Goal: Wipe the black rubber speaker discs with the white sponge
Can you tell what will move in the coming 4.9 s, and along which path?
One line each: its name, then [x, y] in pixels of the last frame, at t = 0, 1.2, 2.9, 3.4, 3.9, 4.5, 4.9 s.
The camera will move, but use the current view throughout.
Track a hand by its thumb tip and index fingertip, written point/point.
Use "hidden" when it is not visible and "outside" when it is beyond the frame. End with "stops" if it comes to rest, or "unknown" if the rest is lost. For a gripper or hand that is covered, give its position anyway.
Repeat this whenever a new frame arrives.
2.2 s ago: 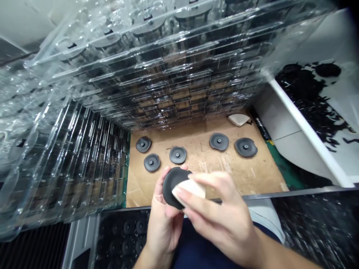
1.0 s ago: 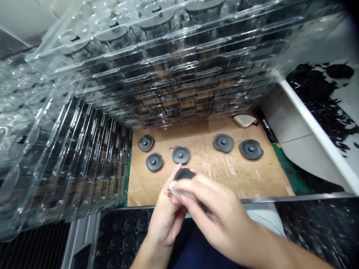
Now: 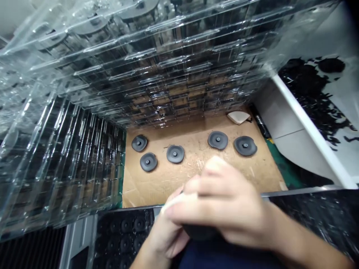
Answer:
black rubber speaker disc: [199, 226] [189, 180] [195, 203] [190, 204] [186, 205] [175, 190] [174, 199]
white triangular sponge: [178, 202] [213, 164] [221, 166] [189, 189] [170, 188] [206, 182] [176, 233]
left hand: [195, 203]/[201, 177] [183, 183]/[189, 171] [197, 201]/[202, 184] unknown
right hand: [194, 196]/[177, 201] [208, 170]/[201, 161] [219, 173]/[209, 161] [205, 192]/[178, 197] [198, 191]/[173, 193] [211, 178]/[203, 174] [178, 223]/[158, 220]

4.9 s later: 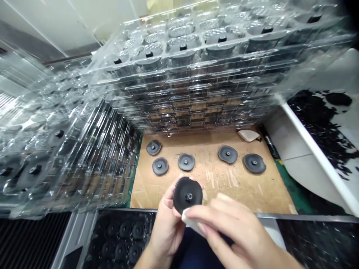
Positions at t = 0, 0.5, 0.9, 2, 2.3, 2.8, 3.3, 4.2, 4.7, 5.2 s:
black rubber speaker disc: [188, 197] [197, 205] [196, 202] [188, 186] [189, 192] [194, 202] [198, 203] [206, 205] [208, 208] [181, 192]
white triangular sponge: [194, 222] [196, 185] [200, 174] [211, 189] [195, 213] [190, 179] [206, 207] [207, 181] stops
left hand: [194, 199]/[190, 175] [203, 209]/[201, 183] [195, 204]/[201, 183] [183, 185]/[186, 175] [194, 192]/[193, 177] [207, 197]/[202, 178] unknown
right hand: [195, 214]/[178, 209] [219, 199]/[197, 193] [215, 180]/[198, 179] [212, 186]/[206, 183] [192, 198]/[179, 195] [206, 195]/[191, 183] [214, 209]/[196, 220] [224, 189]/[214, 189] [226, 208]/[224, 200] [201, 179]/[197, 178]

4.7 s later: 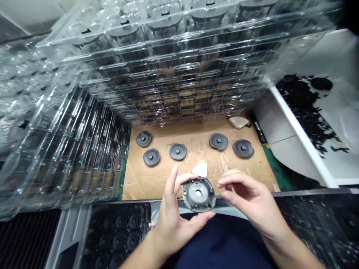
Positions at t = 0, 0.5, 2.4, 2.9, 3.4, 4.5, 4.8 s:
black rubber speaker disc: [199, 194] [171, 181] hidden hidden hidden hidden hidden
black rubber speaker disc: hidden hidden hidden [323, 68] [203, 190] [186, 178] [198, 194]
white triangular sponge: [200, 170] [200, 170] [200, 170] [200, 170] [200, 170] [189, 187] [185, 176]
left hand: [207, 211]/[173, 168] [160, 181]/[163, 187] unknown
right hand: [216, 194]/[215, 186] [191, 167]/[188, 167] outside [299, 96]/[282, 82] [219, 181]/[206, 168] [198, 187]/[183, 182] [201, 174]/[183, 188]

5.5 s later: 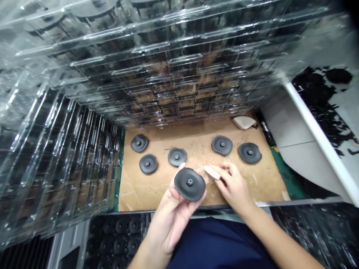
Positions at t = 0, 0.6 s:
white triangular sponge: [213, 172] [186, 202]
left hand: [173, 181]/[182, 165] [194, 195]/[187, 168]
right hand: [217, 177]/[210, 168] [198, 200]/[182, 194]

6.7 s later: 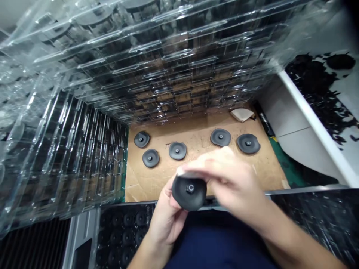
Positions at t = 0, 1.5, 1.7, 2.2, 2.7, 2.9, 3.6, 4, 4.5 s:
black rubber speaker disc: [189, 191] [189, 196] [184, 194] [189, 203] [187, 193] [186, 193] [188, 194] [195, 199] [192, 188]
white triangular sponge: [185, 172] [177, 183] [209, 165] [176, 183] [223, 226] [227, 183] [206, 212] [206, 164] [226, 172]
left hand: [185, 195]/[188, 171] [183, 199]/[193, 172] [168, 196]/[186, 172] [181, 200]/[191, 170] [180, 205]/[183, 169] [187, 196]/[184, 168] [188, 208]/[185, 168] [193, 205]/[198, 174] [194, 193]/[191, 165]
right hand: [204, 174]/[185, 177] [194, 185]/[174, 193] [213, 166]/[203, 158] [205, 194]/[183, 188] [214, 216]/[205, 220] [229, 177]/[221, 171] [206, 203]/[190, 205] [214, 170]/[197, 170] [225, 175]/[209, 169]

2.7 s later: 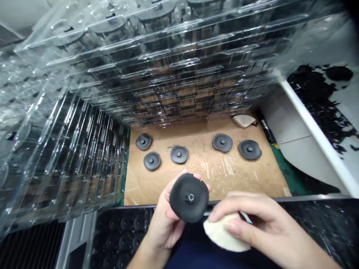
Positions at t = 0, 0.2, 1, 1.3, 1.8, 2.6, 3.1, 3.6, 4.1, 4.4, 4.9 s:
black rubber speaker disc: [190, 198] [189, 197] [191, 198] [197, 204] [195, 193] [186, 182] [184, 184] [188, 192] [188, 196] [188, 198] [196, 205]
white triangular sponge: [226, 232] [228, 188] [209, 218] [208, 169] [229, 177] [211, 176] [220, 189] [188, 193] [187, 193] [214, 185] [186, 183]
left hand: [184, 210]/[185, 173] [189, 201]/[186, 173] [191, 213]/[187, 173] [196, 210]/[200, 179] [196, 198]/[193, 170] [192, 190]/[177, 164] [192, 193]/[169, 164] [190, 189]/[182, 163] unknown
right hand: [216, 223]/[207, 226] [231, 183]/[223, 177] [209, 209]/[193, 210] [217, 175]/[200, 175] [228, 181]/[213, 174] [210, 175]/[203, 170] [222, 181]/[214, 176] [193, 200]/[176, 195] [210, 190]/[189, 193] [216, 181]/[208, 176] [215, 197]/[195, 191]

